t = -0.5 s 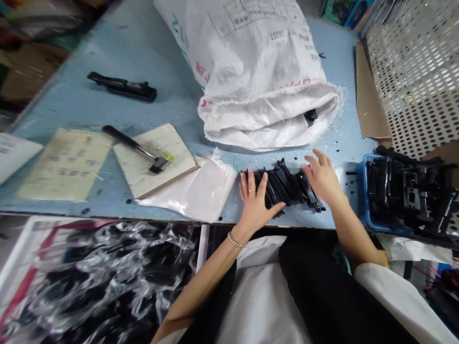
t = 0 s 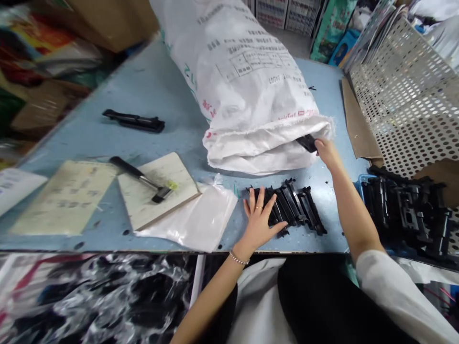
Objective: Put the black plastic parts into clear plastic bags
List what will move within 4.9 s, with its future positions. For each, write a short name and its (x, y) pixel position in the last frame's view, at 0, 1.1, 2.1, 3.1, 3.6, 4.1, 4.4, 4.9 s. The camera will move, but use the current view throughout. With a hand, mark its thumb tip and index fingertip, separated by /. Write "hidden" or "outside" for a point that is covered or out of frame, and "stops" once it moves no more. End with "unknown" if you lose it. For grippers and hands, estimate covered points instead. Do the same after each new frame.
black plastic part: (307, 143) (251, 238) (233, 290) (238, 219) (212, 236) hidden hidden hidden
black plastic part: hidden (263, 207) (263, 207) (263, 207) (263, 207) (263, 207) (263, 207) (245, 200)
left hand: (285, 220)/(276, 196) (251, 222)/(259, 217) (243, 244)/(253, 266) (198, 233)/(211, 220) (229, 277)/(243, 247) outside outside/(44, 333) (210, 219)/(207, 223)
right hand: (309, 140)/(310, 147) (258, 260)/(266, 265) (263, 270)/(253, 257) (251, 228)/(241, 243) (230, 250)/(226, 247) (236, 260)/(232, 255) (253, 232)/(253, 229) (253, 225)/(260, 199)

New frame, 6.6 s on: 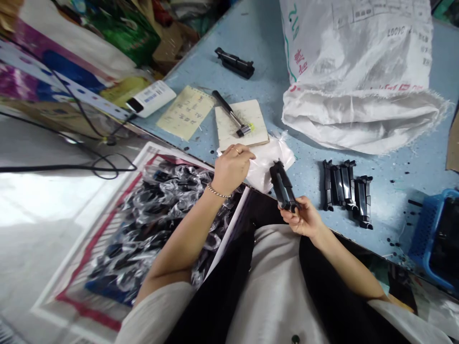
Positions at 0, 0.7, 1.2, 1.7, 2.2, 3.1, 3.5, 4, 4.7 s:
black plastic part: (283, 187) (287, 173) (270, 177) hidden hidden hidden hidden hidden hidden
black plastic part: (331, 185) (331, 185) (331, 185) (331, 185) (326, 187) (281, 184) (278, 172) (170, 205) hidden
clear plastic bag: (267, 162) (283, 167) (271, 168) hidden hidden hidden hidden hidden hidden
clear plastic bag: hidden hidden hidden hidden hidden (269, 162) (275, 167) (166, 204) hidden
clear plastic bag: hidden hidden hidden hidden hidden hidden hidden (304, 178) (297, 187)
left hand: (250, 160)/(255, 161) (273, 204)/(296, 192) (267, 220)/(270, 196) unknown
right hand: (292, 200)/(283, 208) (296, 187)/(291, 198) (269, 207)/(271, 208) (288, 204)/(284, 196) (319, 197)/(334, 179) (290, 185)/(282, 195) (284, 194)/(278, 193) (288, 191)/(279, 177) (308, 187)/(306, 175)

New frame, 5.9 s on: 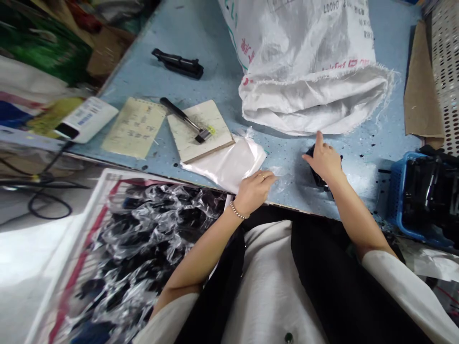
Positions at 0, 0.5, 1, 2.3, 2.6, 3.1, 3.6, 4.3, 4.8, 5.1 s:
black plastic part: (316, 166) (325, 165) (297, 166) hidden hidden hidden hidden hidden hidden hidden
black plastic part: (331, 181) (331, 181) hidden (336, 180) (314, 166) (306, 159) (277, 169) (259, 167) (222, 194) (145, 244)
clear plastic bag: (280, 183) (275, 178) (269, 170) hidden hidden hidden hidden hidden hidden hidden
clear plastic bag: hidden hidden hidden hidden (236, 164) (241, 163) (243, 161) (252, 162) (219, 191) (138, 247)
left hand: (267, 181)/(276, 180) (277, 184)/(279, 164) (272, 181)/(264, 153) unknown
right hand: (304, 154)/(318, 135) (353, 153)/(355, 137) (323, 159)/(324, 150) (324, 174)/(331, 157) (322, 185)/(309, 184) (312, 168)/(310, 166) (280, 182)/(280, 181) (262, 181)/(261, 185) (257, 201)/(253, 191) (266, 181)/(267, 176)

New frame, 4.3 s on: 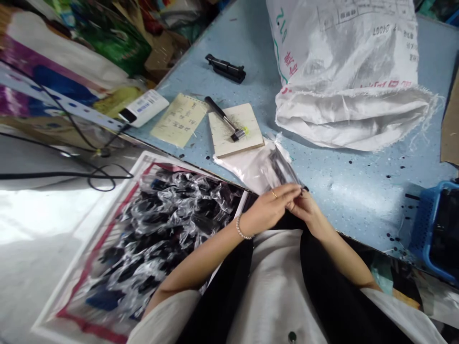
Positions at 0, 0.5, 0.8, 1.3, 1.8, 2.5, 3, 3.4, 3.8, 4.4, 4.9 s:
black plastic part: (285, 172) (246, 193) (165, 226) hidden hidden hidden hidden hidden hidden hidden hidden
clear plastic bag: (280, 166) (246, 189) (161, 227) hidden hidden hidden hidden hidden hidden hidden hidden
white woven sack: (348, 67) (348, 67) (348, 67) (348, 67) (348, 67) (355, 16) outside (354, 17) (374, 11) (374, 65) (374, 65)
bunch of black plastic parts: hidden hidden hidden hidden hidden (345, 111) (339, 85) (340, 128) (350, 120) stops
left hand: (278, 196)/(299, 183) (247, 207)/(254, 199) (181, 216)/(177, 217) unknown
right hand: (286, 186)/(284, 190) (281, 205)/(276, 194) (289, 187)/(289, 182) (286, 188)/(288, 182) (305, 179)/(304, 173) (374, 89)/(370, 86) (366, 46)/(370, 45) (349, 97)/(351, 98) (397, 98)/(386, 101) (367, 178)/(368, 156) (364, 177)/(350, 188)

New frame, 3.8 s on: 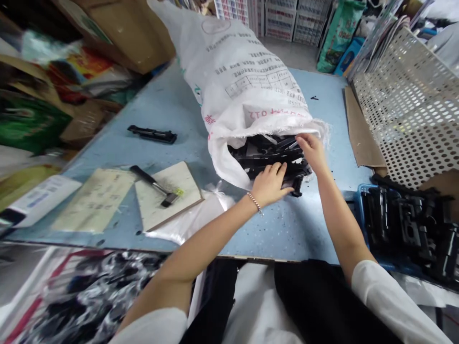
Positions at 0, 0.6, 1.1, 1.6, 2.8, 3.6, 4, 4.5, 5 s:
white woven sack: (247, 91) (260, 119) stops
black plastic part: hidden (274, 226) (272, 232) (257, 251) (260, 239) (248, 223) (238, 225) stops
black plastic part: hidden (298, 176) (298, 176) (298, 176) (298, 176) (301, 177) (291, 196) (269, 235) (271, 223)
left hand: (286, 177)/(283, 159) (279, 221)/(278, 207) (280, 239)/(271, 213) (267, 232)/(273, 248) (265, 227)/(267, 220) (252, 214)/(246, 199) unknown
right hand: (297, 137)/(294, 138) (284, 216)/(284, 192) (286, 212)/(285, 221) (275, 235)/(285, 237) (268, 219)/(275, 223) (299, 185)/(302, 182) (286, 232)/(285, 220) (281, 221)/(282, 214) (277, 254)/(282, 250)

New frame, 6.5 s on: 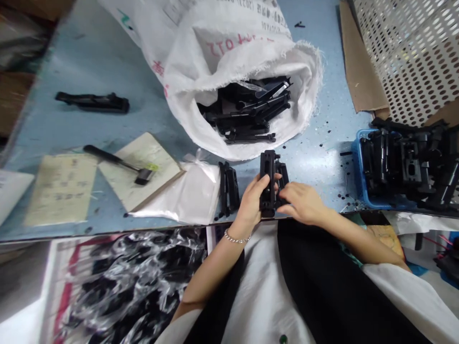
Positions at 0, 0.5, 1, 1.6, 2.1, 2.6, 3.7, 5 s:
black plastic part: (250, 139) (249, 134) (246, 164) (265, 188) (254, 178) (244, 176) (285, 186) (285, 186)
black plastic part: hidden hidden (273, 112) (273, 112) (273, 112) (273, 112) (276, 138) (251, 196)
left hand: (272, 176)/(277, 177) (261, 183)/(260, 171) (248, 161)/(248, 153) (274, 184)/(265, 160) (260, 171)/(265, 170) (248, 173)/(247, 164) (253, 166)/(256, 156) (254, 184)/(255, 174)
right hand: (278, 201)/(281, 200) (269, 139)/(268, 133) (267, 173)/(268, 176) (276, 154)/(280, 169) (276, 171)/(278, 165) (263, 180)/(267, 185) (281, 137)/(265, 134) (263, 218)/(269, 214)

